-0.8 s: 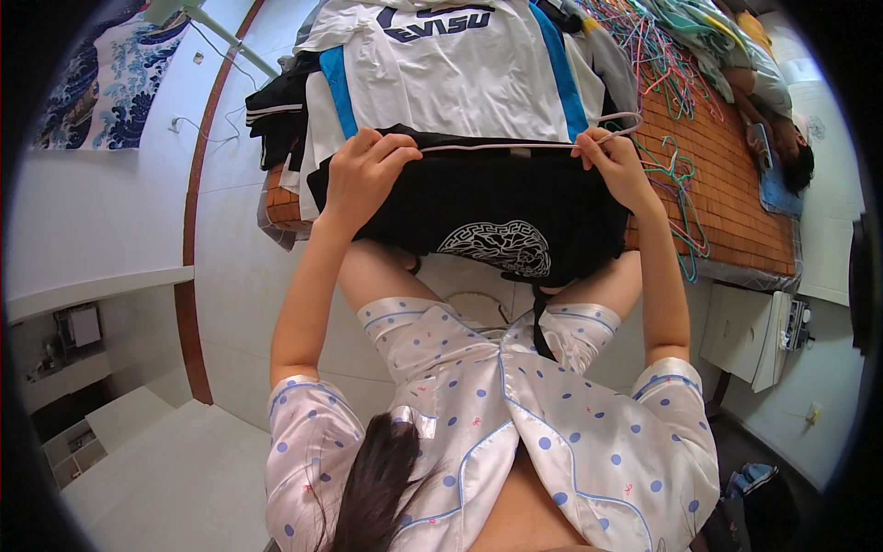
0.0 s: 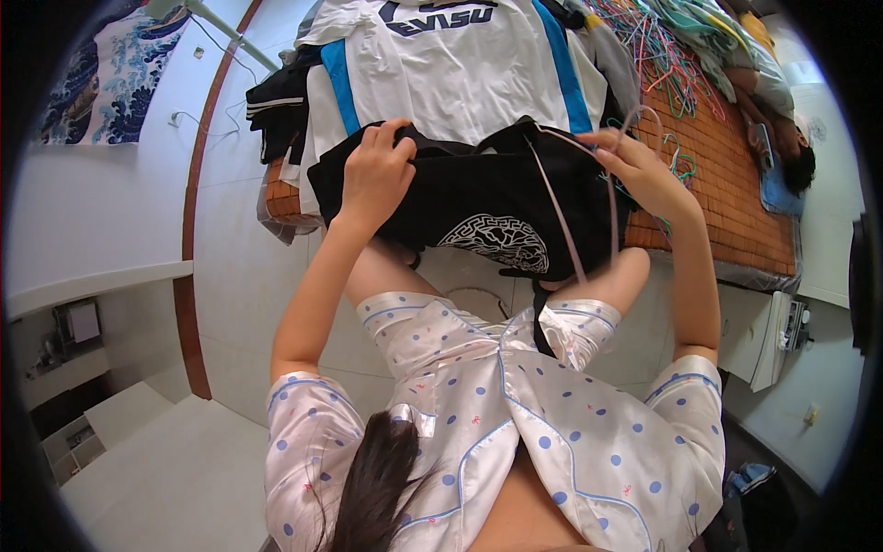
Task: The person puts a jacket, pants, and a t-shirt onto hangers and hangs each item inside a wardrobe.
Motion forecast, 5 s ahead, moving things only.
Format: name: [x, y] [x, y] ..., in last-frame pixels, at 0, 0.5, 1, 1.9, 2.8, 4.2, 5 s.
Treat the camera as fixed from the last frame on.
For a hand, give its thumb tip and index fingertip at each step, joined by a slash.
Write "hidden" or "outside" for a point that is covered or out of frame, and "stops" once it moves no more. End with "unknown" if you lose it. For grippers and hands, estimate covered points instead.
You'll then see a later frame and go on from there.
pale pink hanger: [579, 172] [556, 164] [434, 106] [522, 139] [481, 115] [490, 99] [377, 117]
left hand: [408, 155]/[406, 153] [414, 168]/[409, 161] [407, 138]/[402, 133] [393, 128]/[387, 125] [388, 135]/[384, 128] [373, 141]/[359, 124] [262, 182]/[259, 182]
right hand: [599, 151]/[581, 149] [606, 132]/[578, 142] [488, 56]/[461, 73] [548, 132]/[541, 139] [570, 132]/[570, 125] [598, 119]/[602, 109] [669, 202]/[666, 202]

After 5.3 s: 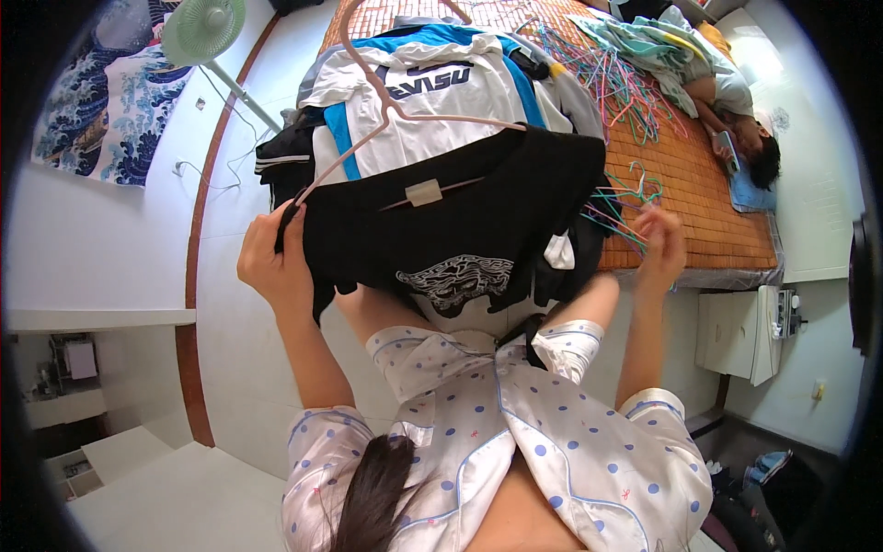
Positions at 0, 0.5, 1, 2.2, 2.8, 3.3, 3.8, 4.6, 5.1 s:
black t-shirt with white medallion print: [448, 235] [481, 154] [709, 33] hidden hidden hidden hidden hidden hidden
pale pink hanger: [406, 144] [482, 38] hidden hidden hidden hidden hidden hidden hidden
left hand: [299, 205]/[293, 201] [346, 89]/[338, 84] outside unknown
right hand: [651, 219]/[643, 213] [494, 383]/[458, 371] [459, 409]/[457, 386] unknown

